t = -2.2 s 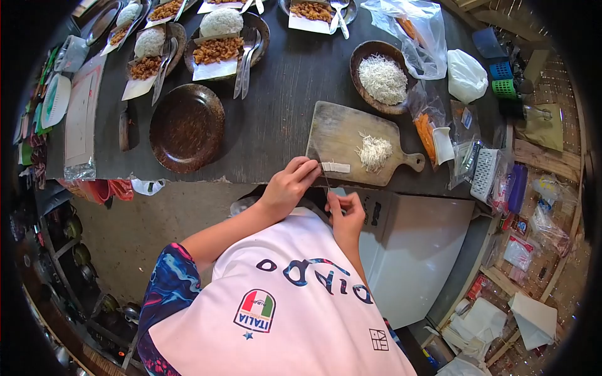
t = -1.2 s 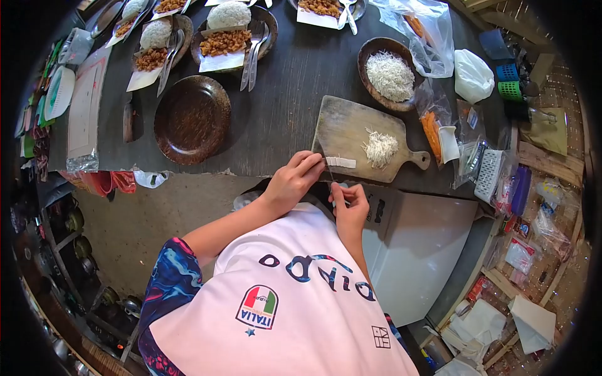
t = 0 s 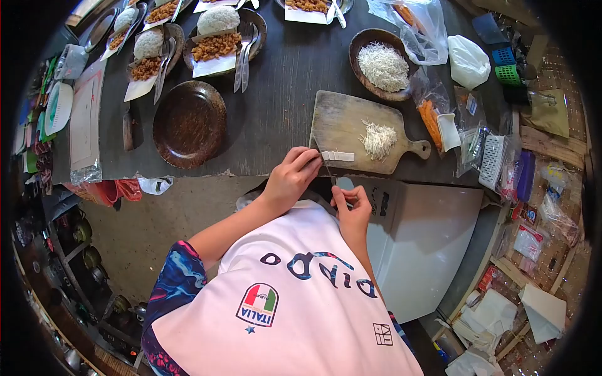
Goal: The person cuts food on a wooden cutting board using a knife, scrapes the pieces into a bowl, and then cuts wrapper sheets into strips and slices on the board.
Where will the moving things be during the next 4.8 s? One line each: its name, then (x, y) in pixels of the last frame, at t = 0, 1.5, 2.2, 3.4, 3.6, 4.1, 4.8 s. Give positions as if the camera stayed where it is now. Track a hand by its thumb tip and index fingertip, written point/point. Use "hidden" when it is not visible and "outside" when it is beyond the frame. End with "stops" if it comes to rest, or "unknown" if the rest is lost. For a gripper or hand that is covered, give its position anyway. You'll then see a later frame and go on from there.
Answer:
black-handled kitchen knife: (328, 171) (351, 167) (350, 173) (349, 171) (349, 165) (349, 173) (349, 166)
left hand: (316, 171)/(320, 160) (339, 166)/(345, 156) stops
right hand: (335, 188)/(339, 197) (354, 180)/(358, 190) stops

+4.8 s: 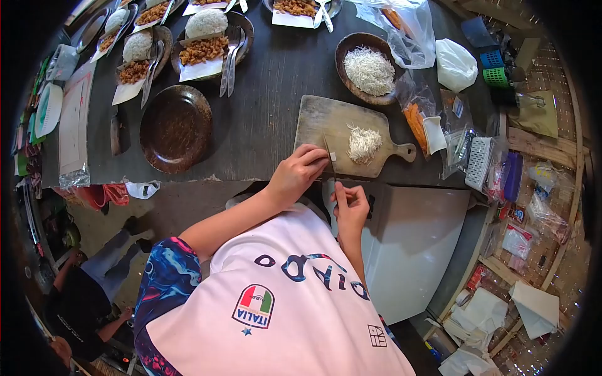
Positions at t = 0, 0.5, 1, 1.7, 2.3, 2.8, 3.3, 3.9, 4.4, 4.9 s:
black-handled kitchen knife: (334, 170) (333, 174) (332, 166) (332, 170) (330, 173) (351, 171) (368, 172) (384, 160) (395, 145) (393, 143)
left hand: (322, 170)/(327, 161) (322, 169)/(326, 162) (322, 168)/(327, 161) (322, 167)/(325, 161) (313, 146)/(318, 135) (329, 158)/(337, 135) (360, 168)/(375, 124) (375, 153)/(383, 108) (354, 153)/(350, 103) (321, 156)/(307, 131)
right hand: (337, 185)/(341, 195) (336, 188)/(341, 199) (336, 181)/(340, 191) (336, 185)/(339, 196) (339, 189)/(341, 199) (355, 186)/(356, 191) (369, 184)/(371, 187) (388, 173)/(390, 176) (392, 157)/(397, 157) (399, 159)/(409, 156)

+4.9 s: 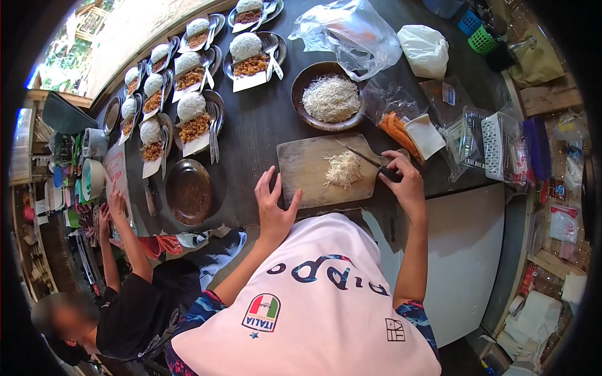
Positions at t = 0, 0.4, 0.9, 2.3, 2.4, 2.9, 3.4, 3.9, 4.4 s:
black-handled kitchen knife: (372, 162) (375, 167) (370, 161) (338, 114) (340, 114) (308, 106) (313, 114) (320, 124) (331, 122)
wooden cutting board: (329, 170) (328, 176) (312, 163) (281, 94) (280, 94) (281, 86) (283, 85) (276, 80) (273, 82)
small pile of wrapper shreds: (343, 169) (341, 177) (327, 166) (310, 85) (316, 85) hidden hidden hidden hidden
left hand: (299, 194)/(281, 176) (294, 195)/(282, 172) (269, 173)/(257, 148) (244, 68)/(224, 58) (245, 65)/(225, 54) (255, 52)/(237, 39) (257, 47)/(240, 34) (249, 43)/(234, 33) (240, 47)/(227, 37)
right hand: (383, 177)/(392, 170) (381, 187)/(391, 175) (371, 186)/(386, 172) (346, 129)/(355, 123) (349, 128)/(358, 124) (317, 121)/(326, 117) (329, 131)/(336, 127) (337, 143)/(343, 141) (341, 136)/(348, 135)

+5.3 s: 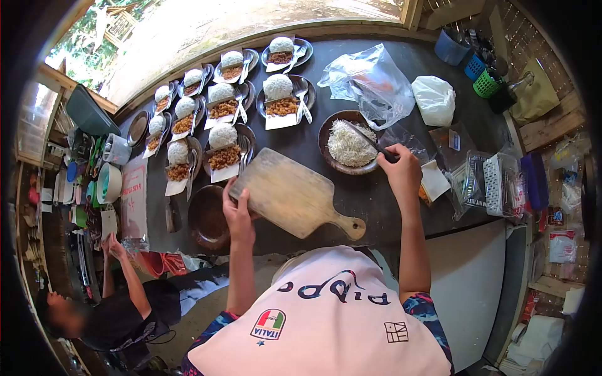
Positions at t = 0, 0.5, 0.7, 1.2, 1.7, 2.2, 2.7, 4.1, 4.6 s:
black-handled kitchen knife: (373, 144) (373, 158) (385, 158) (409, 193) (435, 187) (433, 182) (434, 183) (431, 194) (461, 148)
wooden cutting board: (289, 194) (320, 203) (324, 203) (341, 207) stops
white wrapper sheet: (435, 180) (435, 180) (435, 180) (435, 180) (435, 180) (435, 180) (435, 180) (434, 179) (450, 152)
left hand: (245, 190)/(237, 178) (282, 207)/(269, 197) (288, 209)/(276, 199) (298, 210)/(289, 202) (318, 202)/(311, 188) (314, 205)/(309, 191) (316, 205)/(310, 190) (417, 213)/(426, 195) (427, 211)/(428, 187)
right hand: (380, 155)/(387, 152) (378, 167)/(386, 164) (390, 173)/(397, 172) (406, 207)/(414, 207) (431, 197)/(439, 198) (433, 195)/(440, 196) (436, 193)/(444, 192) (432, 203)/(442, 199) (465, 165)/(473, 165)

